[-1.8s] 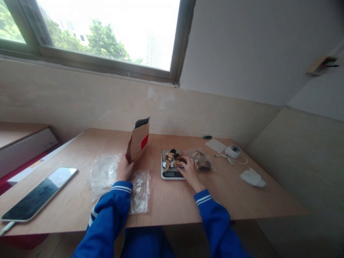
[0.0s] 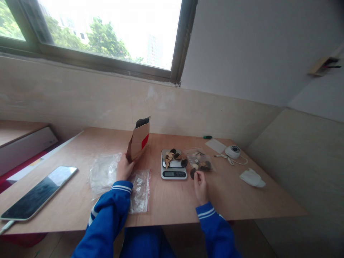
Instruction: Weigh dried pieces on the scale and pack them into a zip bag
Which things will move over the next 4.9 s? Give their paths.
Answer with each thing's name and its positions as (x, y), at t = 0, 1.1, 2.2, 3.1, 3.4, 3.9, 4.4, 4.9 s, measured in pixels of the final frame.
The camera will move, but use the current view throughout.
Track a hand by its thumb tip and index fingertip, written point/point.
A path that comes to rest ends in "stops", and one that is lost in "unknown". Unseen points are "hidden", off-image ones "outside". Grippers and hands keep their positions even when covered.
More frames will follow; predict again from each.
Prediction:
clear zip bag with red seal: (138, 191) (138, 191) (138, 191) (138, 191) (138, 191) (137, 186) (152, 176) (158, 166)
left hand: (137, 158)/(130, 154) (136, 159)/(131, 153) (137, 157)/(129, 151) (125, 163)/(128, 164) (143, 169)/(144, 170) (149, 192)/(148, 194) (157, 194)/(159, 192) (152, 174)/(148, 173)
right hand: (195, 174)/(194, 174) (183, 168)/(181, 161) (195, 170)/(191, 168) (195, 170)/(191, 168) (195, 170)/(191, 168) (193, 174)/(189, 173) (159, 196)/(156, 196) (188, 167)/(187, 156)

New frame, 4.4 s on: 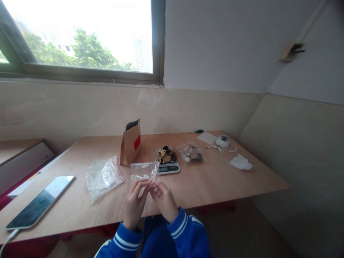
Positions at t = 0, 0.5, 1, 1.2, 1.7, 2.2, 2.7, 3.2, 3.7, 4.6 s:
clear zip bag with red seal: (144, 173) (150, 163) (151, 167) (150, 168) (151, 168) (148, 166) (148, 165) (148, 166) (150, 167) (151, 168)
bunch of dried brown pieces: (166, 155) (166, 155) (166, 155) (167, 155) (166, 153) (148, 165) (164, 155) (164, 154) (154, 158) (152, 170)
left hand: (149, 187)/(150, 185) (143, 171)/(140, 171) (146, 171)/(143, 171) (144, 171)/(143, 171) (145, 171)/(143, 171) (145, 172)/(140, 172) (143, 169)/(140, 169) stops
right hand: (151, 189)/(149, 190) (178, 161)/(176, 151) (173, 158)/(171, 152) (174, 157)/(173, 151) (168, 152)/(168, 148) (150, 165)/(148, 164) (159, 161)/(165, 155) (167, 158)/(168, 157) (154, 160)/(150, 156) (165, 153)/(163, 150)

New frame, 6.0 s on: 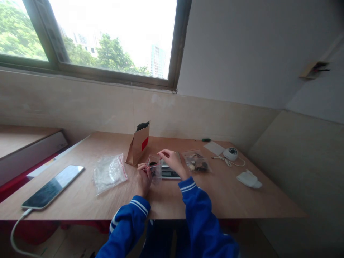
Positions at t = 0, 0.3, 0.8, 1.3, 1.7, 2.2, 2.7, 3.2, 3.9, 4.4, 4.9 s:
clear zip bag with red seal: (155, 170) (155, 168) (159, 166) (163, 174) (165, 176) (167, 179) stops
bunch of dried brown pieces: (155, 171) (155, 171) (158, 168) (162, 177) (165, 179) (167, 183) (166, 180) stops
left hand: (148, 168)/(146, 167) (148, 170)/(144, 171) (148, 165)/(143, 159) (152, 172)/(153, 171) (150, 167)/(150, 169) (154, 168)/(154, 168) (152, 167)/(151, 169) (154, 169)/(153, 171) stops
right hand: (159, 152)/(157, 156) (160, 166)/(163, 157) (171, 164)/(164, 164) (175, 173)/(171, 171) (180, 169)/(177, 170) (183, 168)/(179, 169) (182, 169)/(177, 169) (184, 168)/(181, 169) stops

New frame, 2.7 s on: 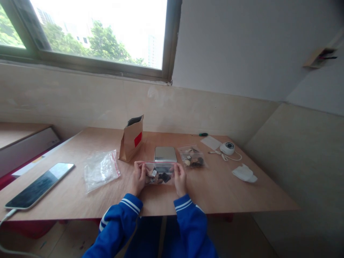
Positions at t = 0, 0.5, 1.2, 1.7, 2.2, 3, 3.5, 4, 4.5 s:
left hand: (145, 164)/(144, 166) (147, 166)/(146, 168) (150, 167)/(149, 166) (149, 166)/(148, 164) (149, 166)/(148, 166) (151, 167)/(150, 167) stops

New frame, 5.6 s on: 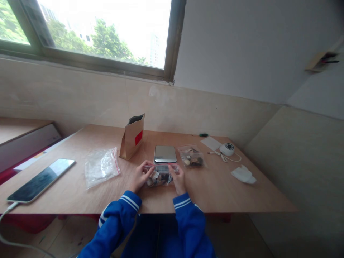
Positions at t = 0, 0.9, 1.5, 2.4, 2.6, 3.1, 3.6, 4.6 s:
right hand: (169, 166)/(169, 165) (170, 166)/(169, 164) (168, 163)/(171, 153) (161, 165)/(157, 169) (157, 167)/(156, 167) (156, 166)/(156, 168) (157, 166)/(156, 169) (168, 167)/(164, 171)

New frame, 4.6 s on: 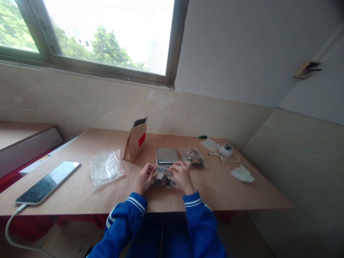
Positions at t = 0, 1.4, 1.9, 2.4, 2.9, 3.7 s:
brown paper pouch with red label: (136, 140) (136, 140) (136, 140) (136, 140) (142, 143) (151, 149)
clear zip bag with red seal: (163, 177) (180, 179) (196, 167) (195, 165) stops
bunch of dried brown pieces: (163, 180) (181, 184) (196, 170) (194, 167) (193, 165) (196, 167)
left hand: (155, 168)/(156, 169) (152, 168)/(155, 173) (151, 166)/(153, 173) (143, 162)/(134, 156) unknown
right hand: (171, 167)/(168, 171) (191, 170)/(189, 174) (202, 161)/(201, 156) (191, 167)/(197, 159) (190, 165)/(195, 158) (169, 161)/(168, 149)

